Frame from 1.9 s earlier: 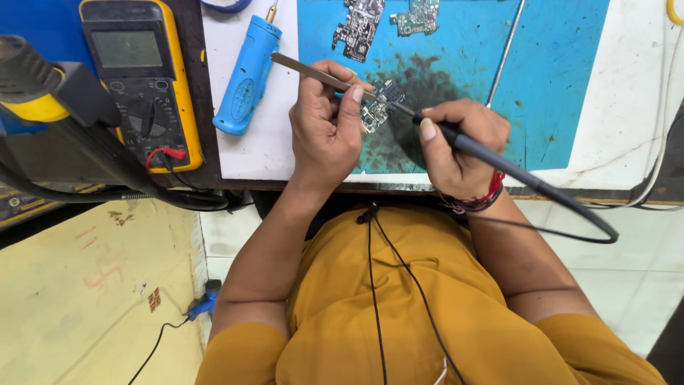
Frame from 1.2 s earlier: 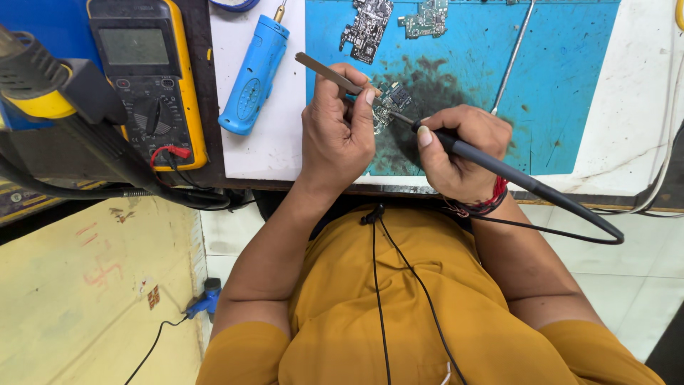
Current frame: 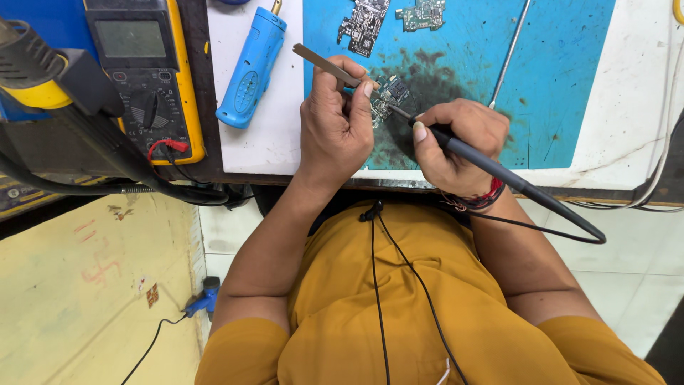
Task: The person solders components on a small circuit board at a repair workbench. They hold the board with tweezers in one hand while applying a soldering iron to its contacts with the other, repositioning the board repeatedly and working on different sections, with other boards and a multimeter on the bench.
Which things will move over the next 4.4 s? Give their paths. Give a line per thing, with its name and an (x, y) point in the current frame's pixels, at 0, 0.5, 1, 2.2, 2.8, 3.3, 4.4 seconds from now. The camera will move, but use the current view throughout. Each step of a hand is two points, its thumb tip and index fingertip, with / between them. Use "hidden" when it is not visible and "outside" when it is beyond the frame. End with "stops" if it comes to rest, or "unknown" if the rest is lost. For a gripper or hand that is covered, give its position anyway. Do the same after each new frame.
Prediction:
metal tweezers: (335, 71) (322, 90) (318, 76) (352, 10) (329, 19) (336, 18) (328, 33)
dark grey corded soldering iron: (478, 158) (446, 140) (458, 145) (551, 118) (510, 116) (511, 114) (496, 128)
small dark green circuit board: (387, 98) (404, 121) (418, 115) (417, 53) (389, 57) (395, 55) (386, 70)
left hand: (369, 83)/(358, 69) (359, 94)/(345, 79) (360, 80)/(340, 62) (394, 25)/(383, 0) (369, 32)/(356, 11) (375, 32)/(363, 11) (367, 48)/(355, 29)
right hand: (422, 123)/(428, 123) (391, 149)/(436, 94) (446, 135)/(439, 77) (472, 69)/(476, 67) (438, 70)/(445, 73) (444, 69)/(450, 70) (432, 87)/(438, 85)

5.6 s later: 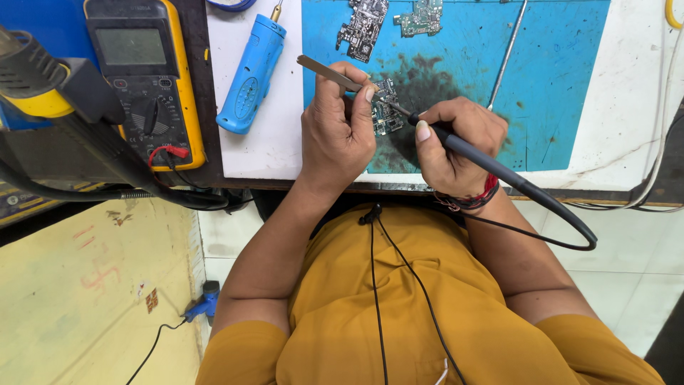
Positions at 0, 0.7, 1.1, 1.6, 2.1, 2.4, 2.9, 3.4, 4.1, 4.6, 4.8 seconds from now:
metal tweezers: (337, 77) (308, 83) (318, 88) (338, 81) (354, 83) stops
dark grey corded soldering iron: (476, 155) (431, 126) (435, 135) (497, 151) (498, 154) (494, 156) (494, 156) (493, 156) (495, 150) stops
small dark green circuit board: (385, 106) (385, 107) (397, 113) (403, 113) stops
left hand: (368, 88)/(359, 74) (346, 87)/(332, 73) (355, 92)/(341, 78) (375, 87)/(365, 77) (383, 90)/(374, 76) stops
right hand: (423, 120)/(428, 120) (381, 126)/(414, 83) (401, 130)/(422, 89) (447, 114)/(451, 108) (441, 118)/(447, 124) (437, 120)/(444, 124) (438, 119)/(442, 123) (437, 120)/(441, 124) (439, 113)/(445, 117) (441, 114)/(447, 120) (443, 116)/(450, 120)

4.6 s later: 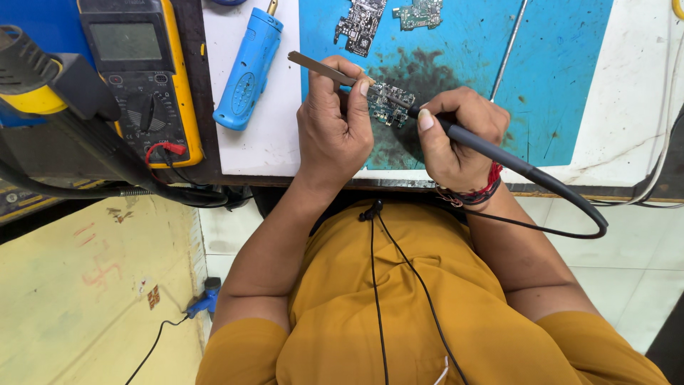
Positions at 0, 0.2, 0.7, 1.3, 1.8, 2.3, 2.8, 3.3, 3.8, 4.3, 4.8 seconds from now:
metal tweezers: (332, 74) (334, 74) (331, 76) (344, 78) (344, 75) (337, 70) (342, 75) (343, 75) (344, 76) stops
dark grey corded soldering iron: (482, 145) (484, 146) (476, 128) (499, 143) (495, 139) (488, 136) (495, 141) (496, 141) (496, 142) (496, 142) (497, 147)
left hand: (363, 82)/(353, 67) (364, 82)/(354, 67) (364, 86)/(354, 72) (375, 85)/(366, 72) (376, 82)/(365, 68) (366, 77)/(357, 62) (373, 82)/(362, 68) (373, 83)/(364, 69) (374, 83)/(365, 69) (374, 83)/(365, 69) (376, 86)/(366, 75)
right hand: (425, 107)/(432, 114) (428, 109)/(435, 114) (436, 102)/(455, 83) (439, 110)/(445, 113) (436, 106)/(442, 110) (430, 100)/(436, 106) (435, 106)/(443, 113) stops

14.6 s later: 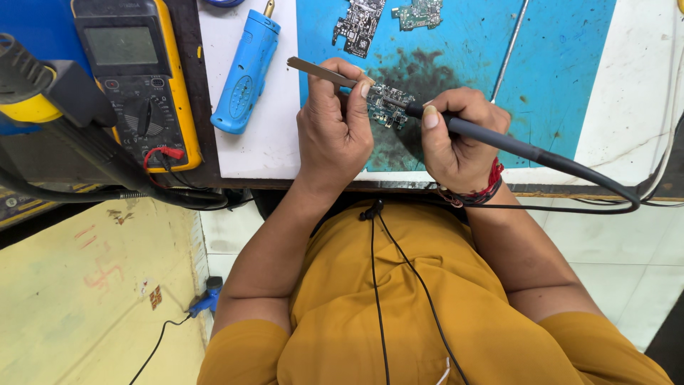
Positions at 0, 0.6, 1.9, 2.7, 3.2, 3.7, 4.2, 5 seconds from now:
metal tweezers: (332, 77) (312, 93) hidden (321, 116) (328, 109) (330, 110) (326, 112) (323, 112)
dark grey corded soldering iron: (492, 138) (435, 139) (455, 158) (492, 159) (489, 150) (487, 150) (483, 153) (480, 155)
small dark green circuit board: (389, 106) (380, 120) (404, 137) (385, 128) (381, 118) (383, 119) (380, 121) (377, 122)
left hand: (365, 82)/(352, 70) (345, 96)/(333, 83) outside/(198, 59) (353, 115)/(339, 109) (360, 107)/(346, 101) (363, 107)/(349, 101) (357, 109)/(343, 103) (355, 110)/(341, 104)
right hand: (431, 107)/(438, 111) (410, 111)/(411, 94) (417, 141)/(442, 115) (441, 129)/(440, 126) (431, 118)/(433, 121) (430, 118)/(433, 123) (426, 122)/(430, 127) (424, 124)/(428, 129)

